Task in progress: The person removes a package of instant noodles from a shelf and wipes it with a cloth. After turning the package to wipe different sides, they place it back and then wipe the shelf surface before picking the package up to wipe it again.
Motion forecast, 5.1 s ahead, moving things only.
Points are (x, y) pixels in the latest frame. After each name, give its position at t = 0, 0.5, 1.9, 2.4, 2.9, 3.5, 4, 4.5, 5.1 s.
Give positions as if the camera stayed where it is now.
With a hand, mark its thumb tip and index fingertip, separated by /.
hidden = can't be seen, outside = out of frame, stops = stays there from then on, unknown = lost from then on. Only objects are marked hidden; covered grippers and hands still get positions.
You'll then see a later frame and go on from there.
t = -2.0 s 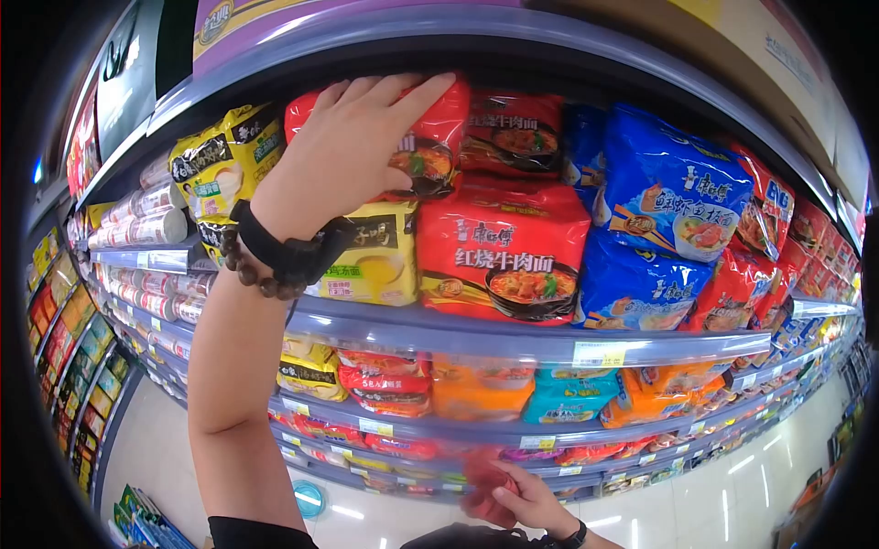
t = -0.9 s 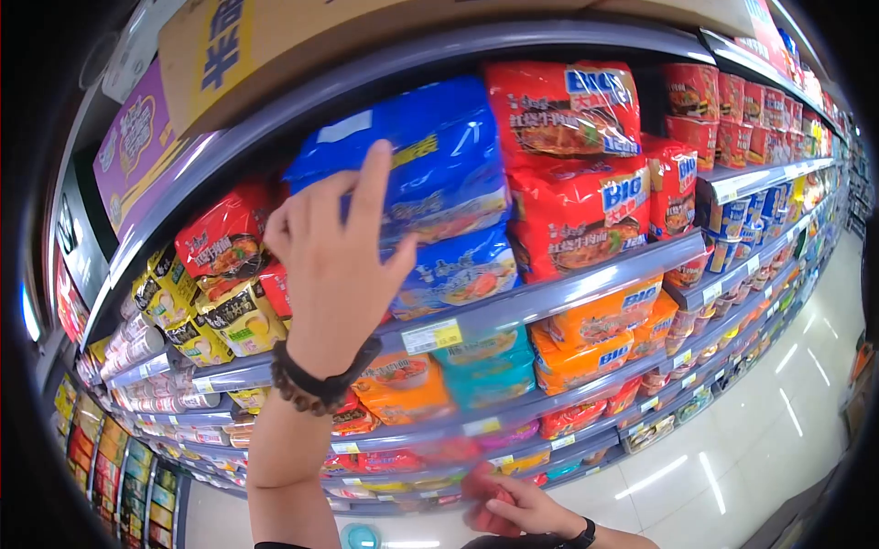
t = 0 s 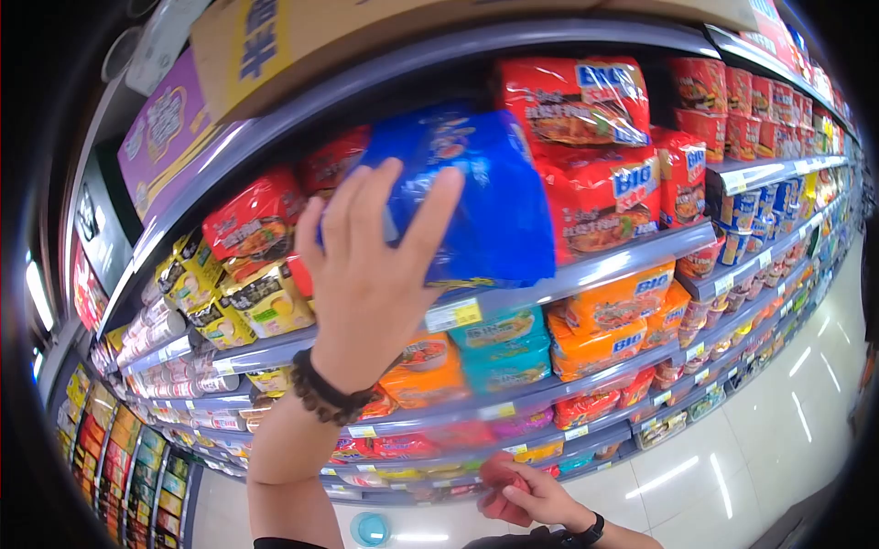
blue instant noodle multipack: (460, 199) (473, 501) (409, 499) (413, 472) (436, 501) (407, 501) (410, 514) (405, 493) (410, 487)
red cleaning cloth: (504, 491) hidden (402, 452) (401, 491) (445, 496) (388, 491) (367, 494) (359, 507) (351, 517)
left hand: (429, 267)/(457, 181) (371, 501)/(353, 481) (362, 518)/(369, 483) (376, 509)/(388, 475) (385, 505)/(396, 482) (342, 484)/(381, 482) (349, 493)/(385, 493) (342, 482)/(378, 480) (346, 478)/(380, 480)
right hand: (507, 490)/(496, 467) (456, 490)/(468, 462) (401, 497)/(416, 473) (391, 513)/(410, 491) (432, 512)/(441, 499) (390, 504)/(395, 481) (376, 505)/(383, 476) (376, 533)/(352, 504) (348, 548)/(338, 520)

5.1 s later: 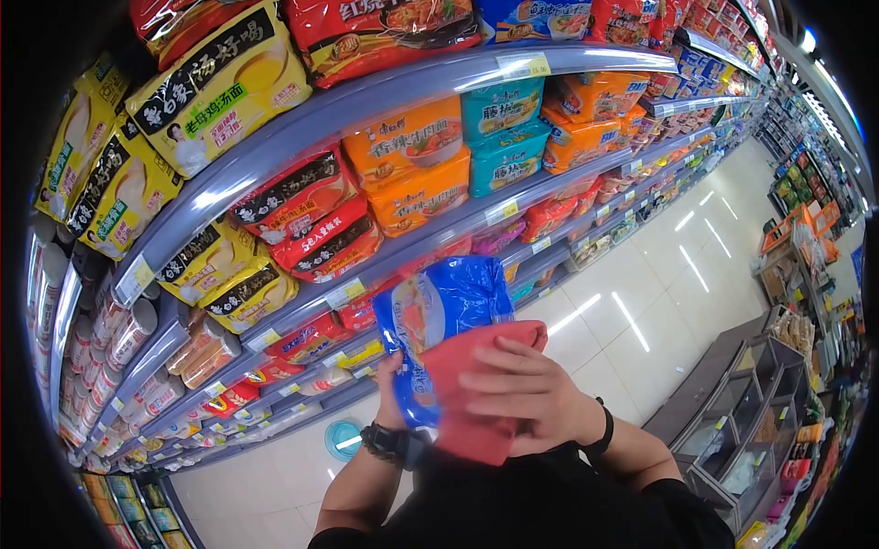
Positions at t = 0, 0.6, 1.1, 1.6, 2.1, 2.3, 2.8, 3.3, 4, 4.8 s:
blue instant noodle multipack: (442, 336) (446, 360) (452, 360) (445, 351) (446, 346) (434, 336) (478, 338) (472, 340) (486, 342) (540, 341)
red cleaning cloth: (478, 387) (493, 343) (498, 350) (487, 363) (510, 337) (519, 343) (569, 311) (555, 317) (557, 315) hidden
left hand: (395, 351)/(427, 333) (401, 365)/(430, 340) (419, 377)/(432, 353) (407, 364)/(427, 338) (420, 378)/(425, 340) (400, 375)/(414, 333) (429, 349)/(400, 301) (473, 400)/(396, 305) (475, 411)/(403, 307) (505, 393)/(457, 320)
right hand: (496, 440)/(472, 401) (507, 387)/(489, 327) (506, 357)/(516, 282) (503, 369)/(492, 316) (518, 327)/(516, 276) (514, 334)/(496, 309) (547, 291)/(516, 298) (528, 321)/(515, 286) (521, 335)/(525, 274) (572, 317)/(537, 299)

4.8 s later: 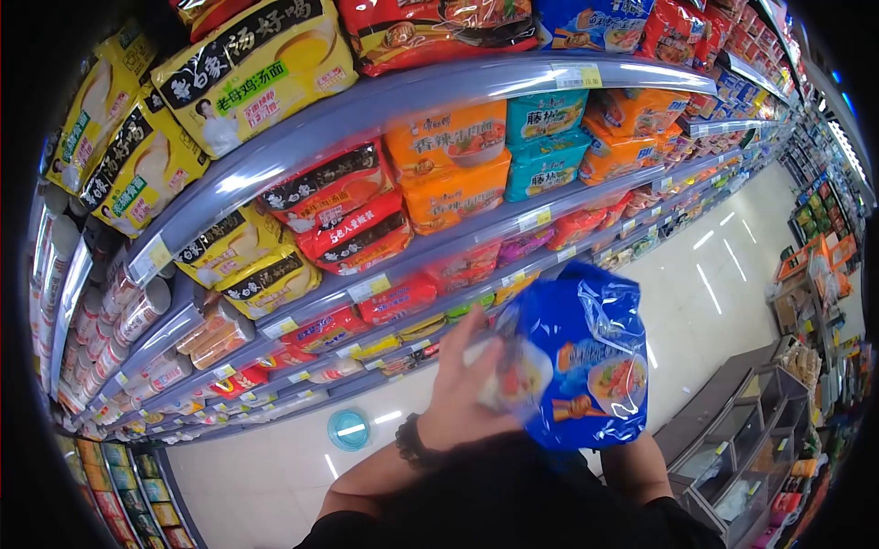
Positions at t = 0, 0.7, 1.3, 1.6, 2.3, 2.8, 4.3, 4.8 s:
blue instant noodle multipack: (570, 357) (519, 340) (507, 346) (496, 354) (521, 366) (515, 364) (484, 335) (516, 368)
red cleaning cloth: hidden hidden hidden (612, 337) (598, 345) (576, 371) (560, 348) (588, 358)
left hand: (531, 407)/(497, 333) (522, 416)/(507, 348) (489, 401)/(486, 341) (395, 341)/(464, 308) (509, 442)/(469, 328) (505, 445)/(454, 322) (496, 406)/(418, 318) (493, 444)/(439, 325)
right hand: (601, 335)/(567, 312) (616, 313)/(562, 296) (597, 352)/(537, 324) (641, 306)/(563, 291) (599, 354)/(570, 308) (597, 370)/(548, 328) (559, 333)/(545, 303) (543, 360)/(554, 304)

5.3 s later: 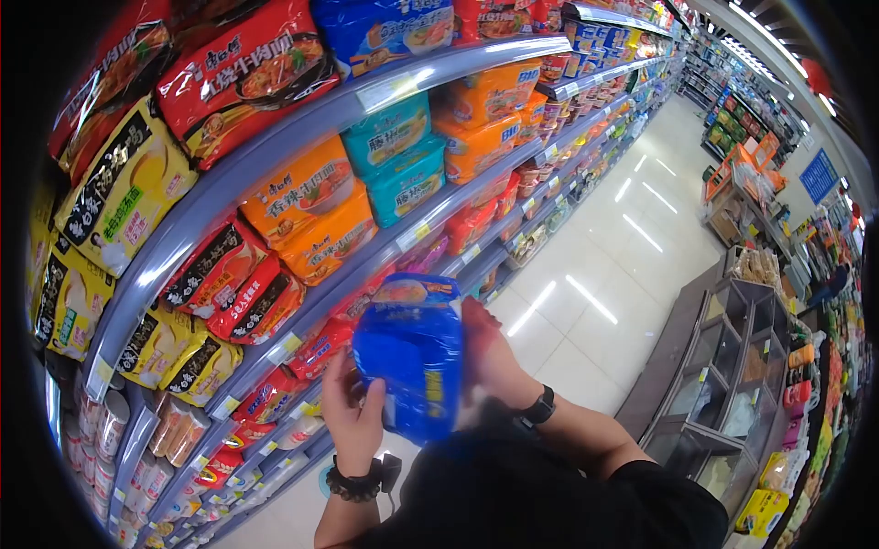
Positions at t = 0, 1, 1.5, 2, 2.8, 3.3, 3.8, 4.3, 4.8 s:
blue instant noodle multipack: (409, 354) (427, 350) (465, 270) (520, 266) (470, 234) (401, 130) (397, 157) (376, 17) outside
red cleaning cloth: (477, 329) (483, 303) (550, 248) (602, 230) (553, 296) (443, 279) (466, 248) (487, 178) (517, 215)
left hand: (391, 387)/(343, 348) (409, 375)/(395, 343) (435, 300)/(447, 270) (485, 275)/(501, 251) (501, 291)/(421, 251) (415, 116)/(391, 30) (463, 194)/(337, 132) (492, 68)/outside outside
right hand: (433, 369)/(444, 306) (486, 307)/(472, 277) (549, 249)/(528, 233) (603, 241)/(585, 224) (526, 202)/(488, 224) (473, 213)/(424, 230) (464, 166)/(434, 170) (488, 125)/(439, 108) (518, 190)/(486, 166)

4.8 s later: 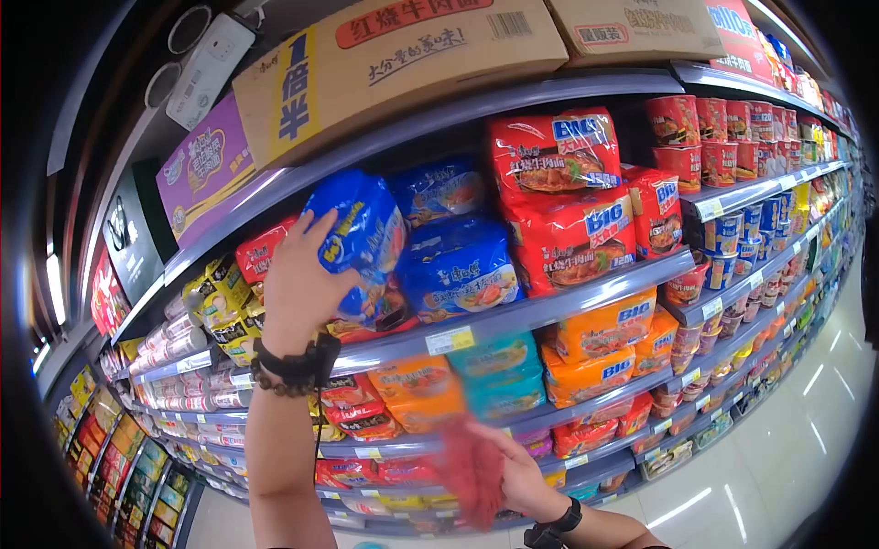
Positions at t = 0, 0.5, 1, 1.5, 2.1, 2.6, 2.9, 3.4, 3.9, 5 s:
blue instant noodle multipack: (354, 236) (354, 242) (352, 238) (346, 223) (346, 224) (347, 229) (347, 228) (337, 236) stops
red cleaning cloth: (470, 469) (480, 475) (498, 477) (505, 479) (498, 485) (506, 486) (518, 483) (532, 482) (547, 479) (546, 490)
left hand: (347, 274)/(329, 212) (368, 245)/(343, 242) (361, 291)/(346, 221) (365, 242)/(362, 216) (348, 265)/(356, 226) (370, 269)/(364, 235) (392, 243)/(388, 223) (444, 208)/(442, 178) (439, 209)/(438, 155) (449, 227)/(477, 149)
right hand: (484, 452)/(471, 426) (493, 460)/(477, 437) (510, 461)/(498, 444) (520, 466)/(505, 448) (507, 471)/(493, 458) (515, 466)/(503, 454) (531, 467)/(520, 449) (543, 461)/(535, 446) (559, 457)/(553, 446) (559, 471)/(555, 458)

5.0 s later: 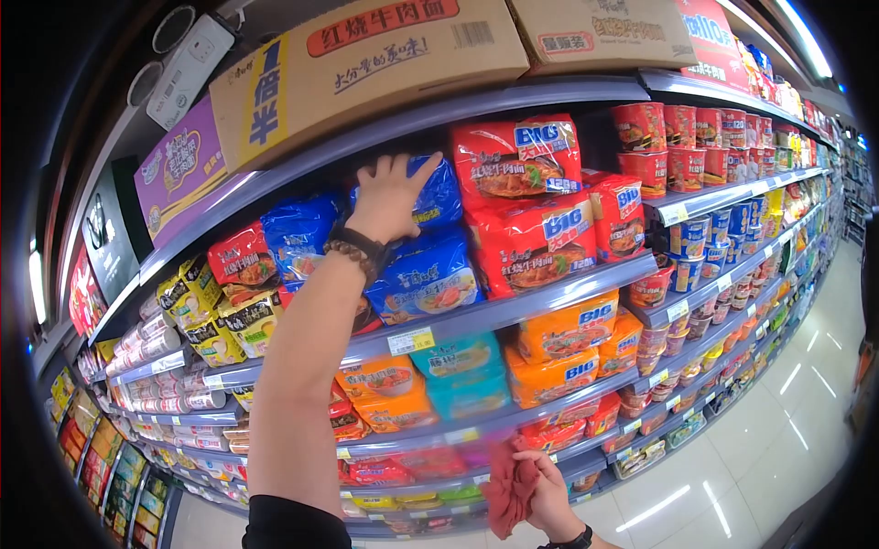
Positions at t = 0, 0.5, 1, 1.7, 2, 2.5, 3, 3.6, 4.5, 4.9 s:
blue instant noodle multipack: (419, 196) (402, 202) (429, 301) (450, 484) (401, 494) (351, 490) (349, 495) (362, 496) (361, 506) (384, 524)
red cleaning cloth: (510, 487) (502, 490) (516, 486) (490, 461) (416, 464) (378, 478) (329, 481) (354, 490) (340, 493) (365, 493)
left hand: (410, 230)/(438, 154) (395, 245)/(420, 171) (418, 398)/(330, 281) (444, 512)/(415, 461) (383, 505)/(395, 484) (340, 504)/(343, 477) (331, 492)/(352, 495) (346, 487)/(359, 497) (348, 490)/(366, 497) (365, 507)/(383, 514)
right hand: (522, 469)/(518, 457) (513, 470)/(511, 454) (536, 453)/(512, 452) (507, 453)/(493, 439) (418, 477)/(436, 445) (371, 485)/(389, 467) (339, 497)/(341, 473) (349, 512)/(362, 486) (342, 514)/(347, 484) (361, 509)/(380, 483)

